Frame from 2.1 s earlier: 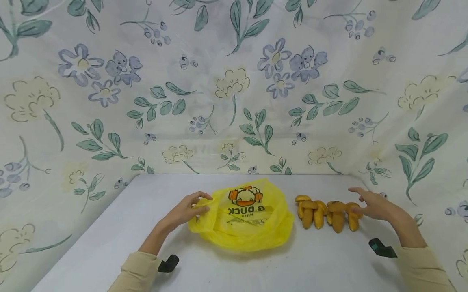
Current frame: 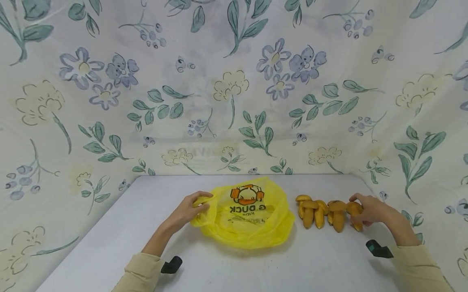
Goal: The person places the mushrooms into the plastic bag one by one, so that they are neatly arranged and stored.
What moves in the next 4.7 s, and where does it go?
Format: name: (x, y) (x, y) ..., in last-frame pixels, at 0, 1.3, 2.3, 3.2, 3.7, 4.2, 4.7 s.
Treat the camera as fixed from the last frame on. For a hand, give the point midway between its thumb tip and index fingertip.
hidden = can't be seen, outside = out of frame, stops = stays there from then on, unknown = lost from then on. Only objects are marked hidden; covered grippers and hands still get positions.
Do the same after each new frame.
yellow-brown mushroom: (355, 215) (359, 211) (351, 192) (331, 183) (321, 180) (307, 181) (295, 181)
right hand: (337, 210) (341, 205) (333, 189) (314, 179) (305, 176) (290, 177) (280, 177)

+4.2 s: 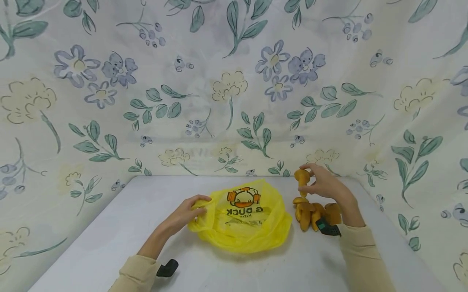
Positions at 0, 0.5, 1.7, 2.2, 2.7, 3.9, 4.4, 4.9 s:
yellow-brown mushroom: (303, 182) (292, 182) (261, 189) (250, 194) (239, 201) (225, 211) (224, 213) (222, 214)
right hand: (287, 178) (276, 178) (245, 185) (234, 191) (223, 197) (210, 206) stops

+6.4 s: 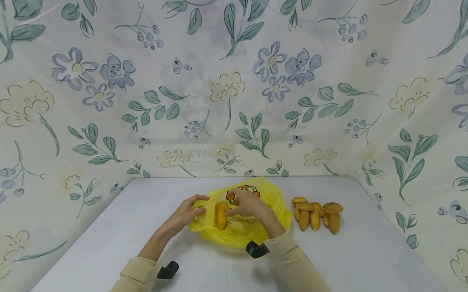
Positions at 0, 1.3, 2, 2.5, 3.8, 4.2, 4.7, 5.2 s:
right hand: (216, 206) (245, 189) (259, 186) (272, 188) (298, 188) (305, 192) (313, 193) (318, 196)

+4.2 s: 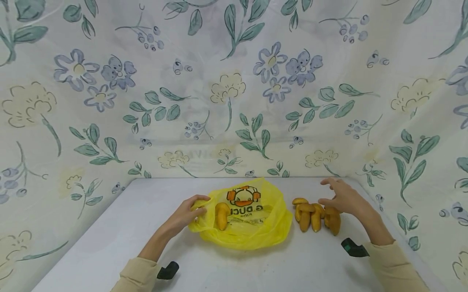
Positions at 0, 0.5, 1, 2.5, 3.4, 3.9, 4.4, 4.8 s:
right hand: (306, 193) (314, 194) (318, 198) (320, 207) stops

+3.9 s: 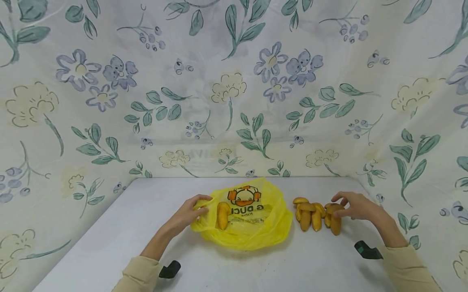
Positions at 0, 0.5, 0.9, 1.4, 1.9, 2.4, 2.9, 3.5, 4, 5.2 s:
yellow-brown mushroom with darker cap: (336, 220) (336, 219) (335, 219) (335, 218) (334, 214) (335, 213) (334, 210) (332, 208) (332, 206) (320, 196)
right hand: (320, 208) (320, 209) (320, 209) (319, 208) (317, 204) (316, 202) (315, 200) (313, 196) (314, 196) (301, 186)

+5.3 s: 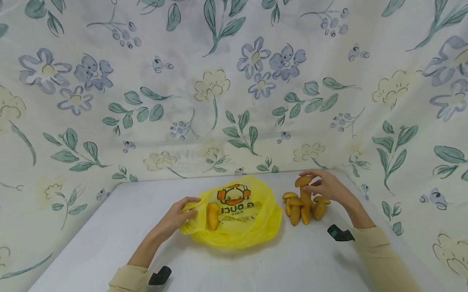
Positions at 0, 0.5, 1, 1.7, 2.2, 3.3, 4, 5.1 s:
yellow-brown mushroom with darker cap: (305, 191) (292, 188) (276, 188) (252, 193) (240, 201) (228, 214) stops
right hand: (288, 181) (275, 179) (259, 179) (236, 185) (223, 193) (213, 205) (215, 205) (223, 197)

